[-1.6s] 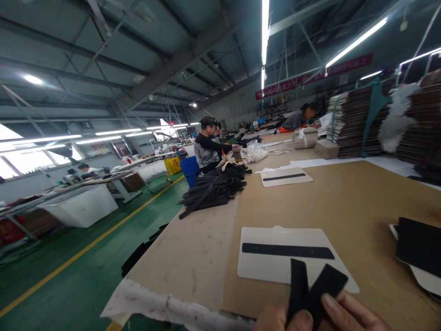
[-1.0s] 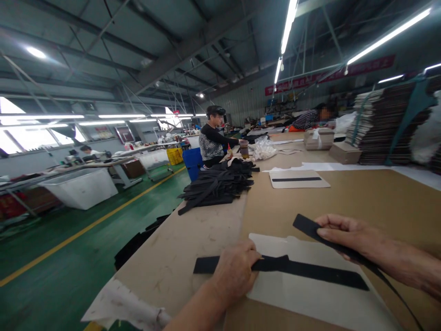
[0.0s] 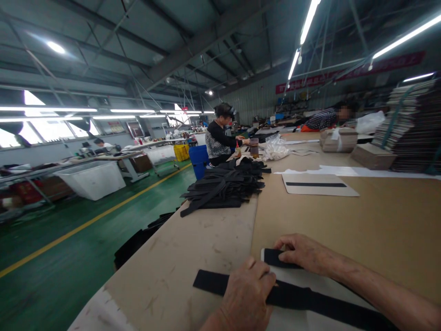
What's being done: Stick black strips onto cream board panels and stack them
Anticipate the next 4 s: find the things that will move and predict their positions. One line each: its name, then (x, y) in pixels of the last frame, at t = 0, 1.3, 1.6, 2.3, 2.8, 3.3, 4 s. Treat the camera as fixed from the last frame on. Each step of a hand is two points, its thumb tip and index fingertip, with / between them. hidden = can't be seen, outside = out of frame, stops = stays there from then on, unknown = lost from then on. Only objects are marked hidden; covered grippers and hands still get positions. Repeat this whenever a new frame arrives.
black strip: (320, 269) (331, 269) (328, 272) (323, 270) (322, 270) (320, 268) (314, 265)
black strip: (252, 289) (246, 285) (244, 285) (241, 284) stops
left hand: (271, 301)/(276, 287) (261, 299)/(273, 281) (260, 297)/(274, 278) (256, 292)/(271, 275) (255, 291)/(270, 274) (256, 289)/(270, 274) (258, 287)/(276, 261)
right hand: (283, 259)/(276, 257) (344, 274)/(322, 255) (395, 298)/(385, 291) (390, 287)/(383, 277) (390, 287)/(391, 287) (391, 286)/(387, 284) (403, 304)/(356, 280)

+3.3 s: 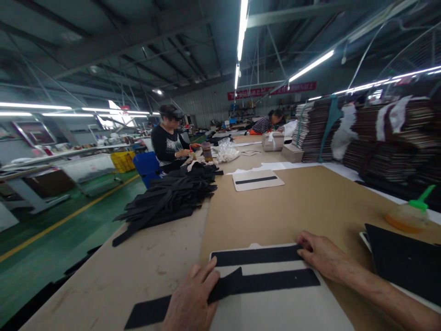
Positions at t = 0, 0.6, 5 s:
black strip: (258, 255) (252, 252) (406, 249)
black strip: (186, 301) (188, 300) outside
left hand: (205, 301)/(220, 277) (206, 298)/(224, 263) outside
right hand: (301, 250)/(299, 249) (305, 261)/(282, 254) unknown

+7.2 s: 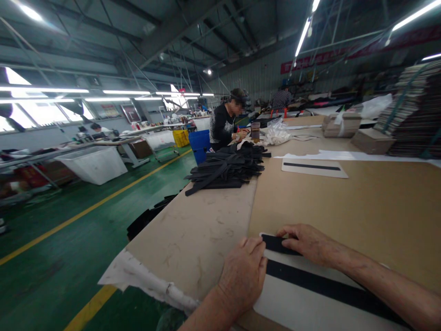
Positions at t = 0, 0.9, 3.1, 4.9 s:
black strip: (320, 256) (321, 256) (309, 249) hidden
cream board panel: (320, 291) (320, 291) (304, 277) outside
right hand: (284, 243)/(277, 245) (372, 268)/(373, 265) (421, 293)/(387, 275) unknown

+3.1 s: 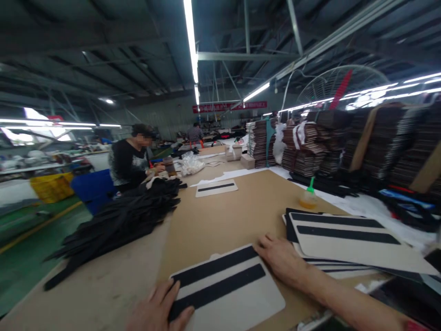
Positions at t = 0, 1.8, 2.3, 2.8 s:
cream board panel: (226, 294) (334, 238) hidden hidden

